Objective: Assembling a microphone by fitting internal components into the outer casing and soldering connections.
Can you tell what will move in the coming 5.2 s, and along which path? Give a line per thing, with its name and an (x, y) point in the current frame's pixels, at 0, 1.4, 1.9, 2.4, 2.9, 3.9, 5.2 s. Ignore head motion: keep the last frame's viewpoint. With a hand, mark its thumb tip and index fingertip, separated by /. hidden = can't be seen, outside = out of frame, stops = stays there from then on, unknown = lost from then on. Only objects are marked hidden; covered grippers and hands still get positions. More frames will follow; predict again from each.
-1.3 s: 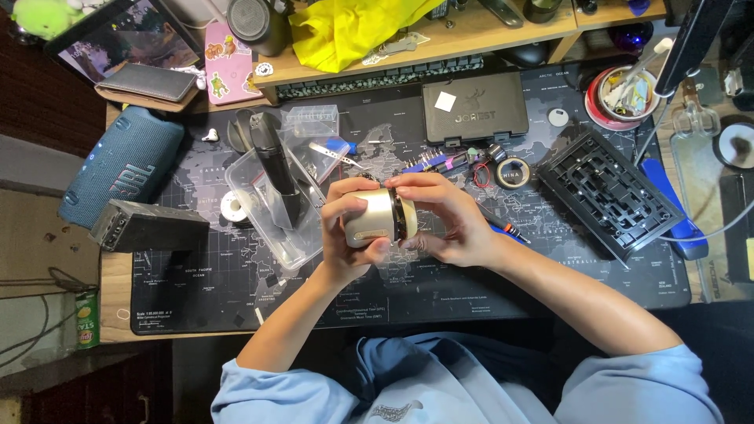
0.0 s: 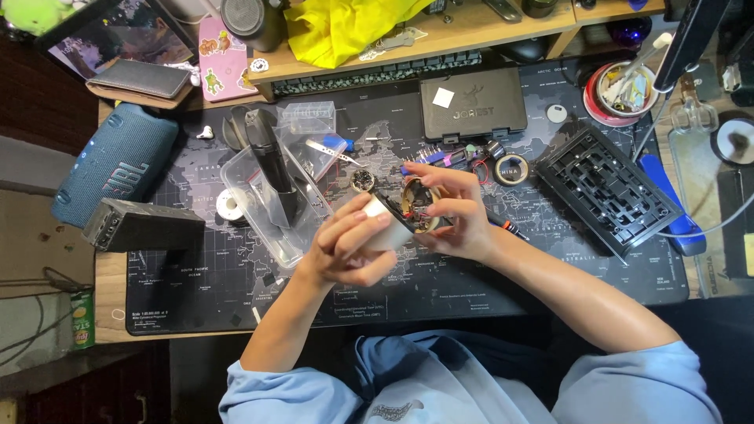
silver cylindrical casing: (384, 225) (373, 197) (379, 198) (379, 196) (379, 197) (383, 197) (378, 207)
gold round base cap with electronics: (422, 204) (410, 200) (408, 197) (406, 195) (405, 192) hidden (400, 202)
left hand: (399, 231)/(397, 253) (394, 207)/(395, 206) (392, 206)/(396, 210) (388, 208)/(392, 204) (397, 212)/(390, 200) (395, 211)/(391, 200) (392, 217)/(385, 207)
right hand: (401, 226)/(426, 210) (401, 220)/(400, 209) (398, 221)/(397, 193) (399, 219)/(397, 183) (404, 215)/(393, 197) (403, 199)/(402, 200) (399, 227)/(391, 204)

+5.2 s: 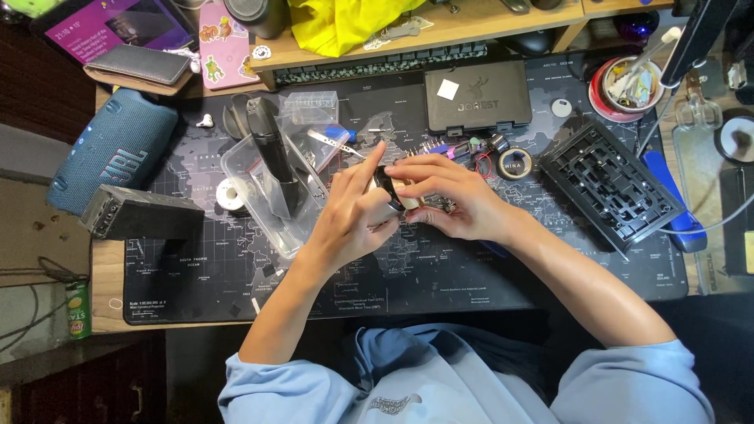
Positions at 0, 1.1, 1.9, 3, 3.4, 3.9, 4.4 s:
silver cylindrical casing: (382, 197) (382, 206) (380, 215) (379, 214) (379, 213) (384, 218) (384, 219)
gold round base cap with electronics: (405, 192) (406, 199) (408, 201) (406, 200) (407, 199) (410, 205) (412, 206)
left hand: (395, 208)/(389, 197) (405, 223)/(405, 201) (406, 226)/(379, 202) (404, 229)/(391, 202) (404, 229)/(393, 201) (408, 232)/(404, 207) (410, 233)/(398, 214)

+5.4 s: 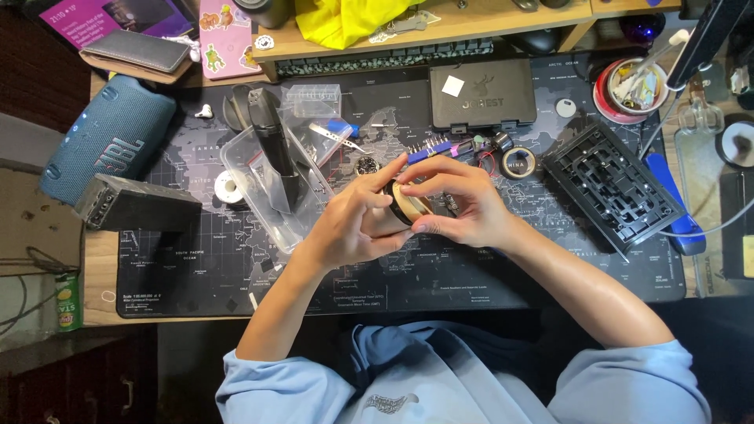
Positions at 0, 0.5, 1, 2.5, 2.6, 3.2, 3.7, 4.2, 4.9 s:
gold round base cap with electronics: (409, 203) (414, 197) (412, 201) (417, 198) (417, 198) (419, 206) (413, 210) (422, 204) (422, 214)
left hand: (412, 227)/(392, 203) (407, 222)/(401, 186) (399, 226)/(396, 188) (398, 229)/(392, 194) (398, 229)/(392, 194) (395, 222)/(395, 191) (372, 209)/(391, 190) (394, 211)/(398, 184) (378, 196)/(397, 194)
right hand: (408, 227)/(403, 193) (416, 223)/(411, 173) (418, 221)/(409, 176) (420, 211)/(402, 173) (421, 208)/(401, 172) (425, 249)/(409, 176) (416, 249)/(408, 183) (429, 229)/(413, 174) (428, 239)/(418, 185)

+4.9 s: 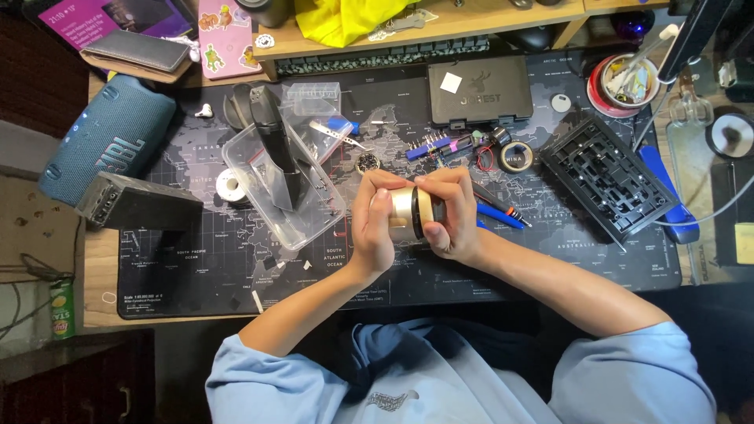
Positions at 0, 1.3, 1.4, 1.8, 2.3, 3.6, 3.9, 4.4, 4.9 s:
silver cylindrical casing: (401, 211) (414, 203) (417, 194) (411, 192) (407, 189) (395, 189) (397, 188) (392, 185) (387, 186)
gold round base cap with electronics: (425, 208) (440, 203) (446, 195) (454, 186) (447, 181) (434, 188) stops
left hand: (382, 191)/(400, 189) (404, 175)/(421, 181) (403, 171)/(418, 174) (422, 186)/(415, 169) (428, 202)/(412, 162) (413, 209)/(395, 167) (417, 212)/(397, 170) (402, 202)/(426, 183) (401, 206)/(431, 182)
right hand: (431, 232)/(420, 180) (444, 201)/(434, 176) (455, 195)/(439, 171) (463, 165)/(431, 163) (473, 168)/(435, 152) (461, 196)/(430, 160) (448, 203)/(430, 160) (413, 216)/(437, 166) (411, 216)/(435, 170)

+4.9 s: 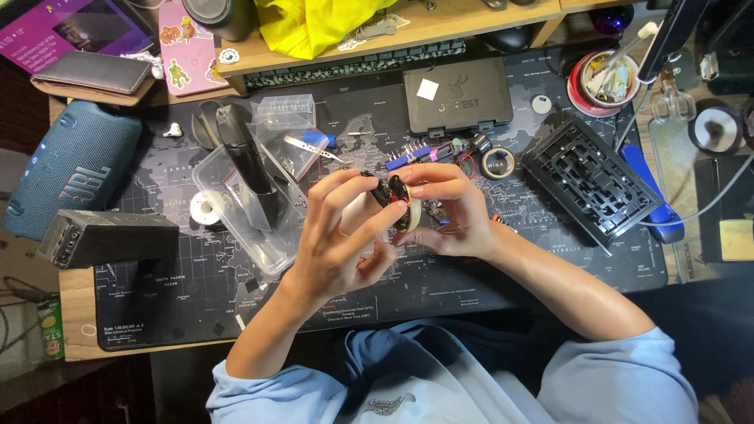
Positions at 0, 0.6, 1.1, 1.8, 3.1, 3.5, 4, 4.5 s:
silver cylindrical casing: (362, 212) (368, 213) (378, 217) (386, 227) (369, 213) (358, 210) (356, 224) (357, 221)
gold round base cap with electronics: (408, 206) (409, 203) (404, 192) (397, 189) (395, 197) (394, 213) (393, 223) (396, 222)
left hand: (378, 231)/(406, 207) (381, 233)/(406, 219) (394, 228)/(376, 207) (408, 235)/(401, 236) (395, 231)/(360, 211) (381, 245)/(340, 183) (376, 283)/(347, 195) (374, 269)/(353, 189)
right hand: (389, 239)/(411, 192) (393, 236)/(408, 189) (410, 218)/(404, 165) (414, 197)/(403, 172) (409, 201)/(393, 168) (401, 206)/(380, 179) (403, 205)/(378, 188) (407, 200)/(378, 191)

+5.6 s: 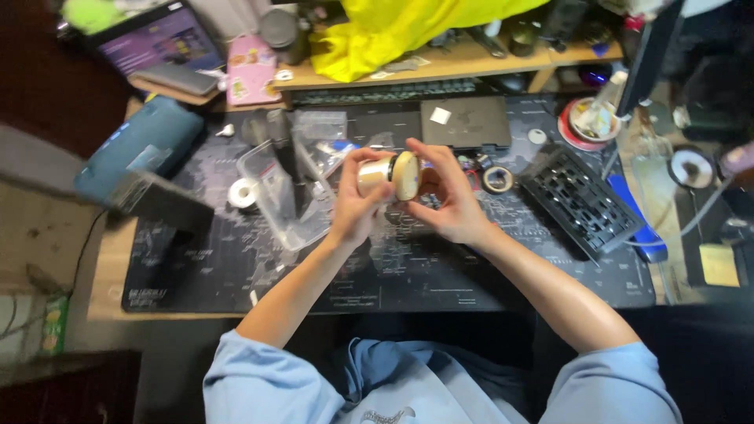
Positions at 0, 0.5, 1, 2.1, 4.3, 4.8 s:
silver cylindrical casing: (376, 175) (378, 187) (386, 199) (386, 194) (396, 202) (396, 200)
gold round base cap with electronics: (406, 175) (411, 184) (417, 190) (410, 188) (419, 197) (420, 195)
left hand: (393, 184)/(380, 155) (415, 212)/(375, 168) (414, 214)/(392, 198) (418, 203)/(396, 166) (428, 217)/(412, 170) (429, 217)/(415, 170)
right hand: (399, 204)/(412, 137) (414, 209)/(412, 152) (411, 211)/(413, 160) (407, 213)/(405, 163) unknown

